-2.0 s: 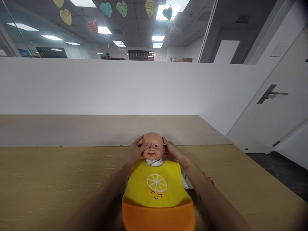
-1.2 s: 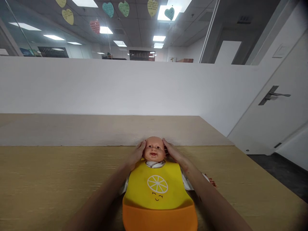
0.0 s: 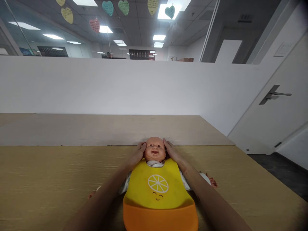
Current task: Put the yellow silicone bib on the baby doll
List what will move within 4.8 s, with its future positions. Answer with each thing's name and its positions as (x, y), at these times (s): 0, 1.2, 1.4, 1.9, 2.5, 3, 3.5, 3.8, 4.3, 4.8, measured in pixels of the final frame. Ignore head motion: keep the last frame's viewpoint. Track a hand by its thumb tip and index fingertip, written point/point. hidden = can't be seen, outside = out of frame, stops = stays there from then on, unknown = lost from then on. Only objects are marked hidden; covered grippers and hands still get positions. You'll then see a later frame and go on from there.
baby doll: (155, 155) (155, 154) (155, 154) (154, 152) (155, 152) (157, 174) hidden hidden hidden hidden
yellow silicone bib with orange pocket: (159, 195) (158, 195) (158, 194) (156, 185) (156, 179) outside hidden hidden hidden hidden
right hand: (163, 139)/(161, 146) (164, 139)/(160, 148) (164, 140)/(160, 148) (168, 142)/(164, 151) (168, 159)/(166, 161) (200, 210)/(186, 186) unknown

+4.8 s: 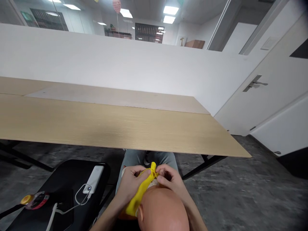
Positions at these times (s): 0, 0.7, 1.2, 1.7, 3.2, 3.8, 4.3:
baby doll: (163, 210) (162, 213) (161, 213) (159, 212) (153, 203) (153, 191) (153, 190)
yellow silicone bib with orange pocket: (139, 194) (137, 196) (135, 197) (132, 199) (124, 202) (125, 195) (125, 192)
left hand: (150, 170)/(150, 179) (155, 176)/(154, 180) (150, 179)/(154, 182) (146, 180)/(154, 172) (125, 198)/(135, 187) (137, 175)/(127, 176) (134, 164)/(132, 168)
right hand: (156, 178)/(157, 174) (157, 170)/(157, 177) (159, 169)/(158, 175) (165, 164)/(164, 172) (173, 163)/(172, 169) (164, 163)/(162, 166) (159, 178)/(155, 165)

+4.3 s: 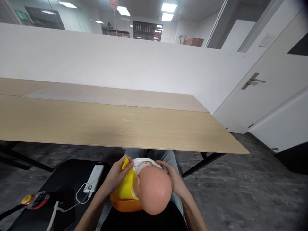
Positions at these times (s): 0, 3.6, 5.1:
baby doll: (153, 187) (157, 109) (157, 109)
yellow silicone bib with orange pocket: (125, 190) (156, 123) (155, 123)
left hand: (133, 162)/(131, 166) (152, 114)/(148, 116) (147, 116)/(145, 113)

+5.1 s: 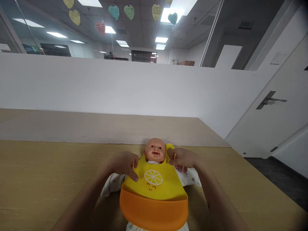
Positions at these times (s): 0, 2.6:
yellow silicone bib with orange pocket: (153, 187) (158, 195)
left hand: (136, 180)/(134, 170) (151, 152)/(152, 148)
right hand: (170, 164)/(173, 161) (163, 145)/(163, 147)

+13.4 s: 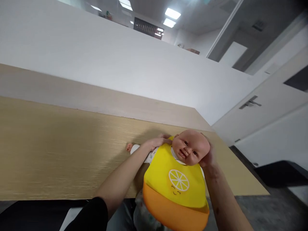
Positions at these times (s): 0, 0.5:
baby doll: (188, 151) outside
yellow silicone bib with orange pocket: (177, 188) outside
left hand: (176, 143)/(178, 142) outside

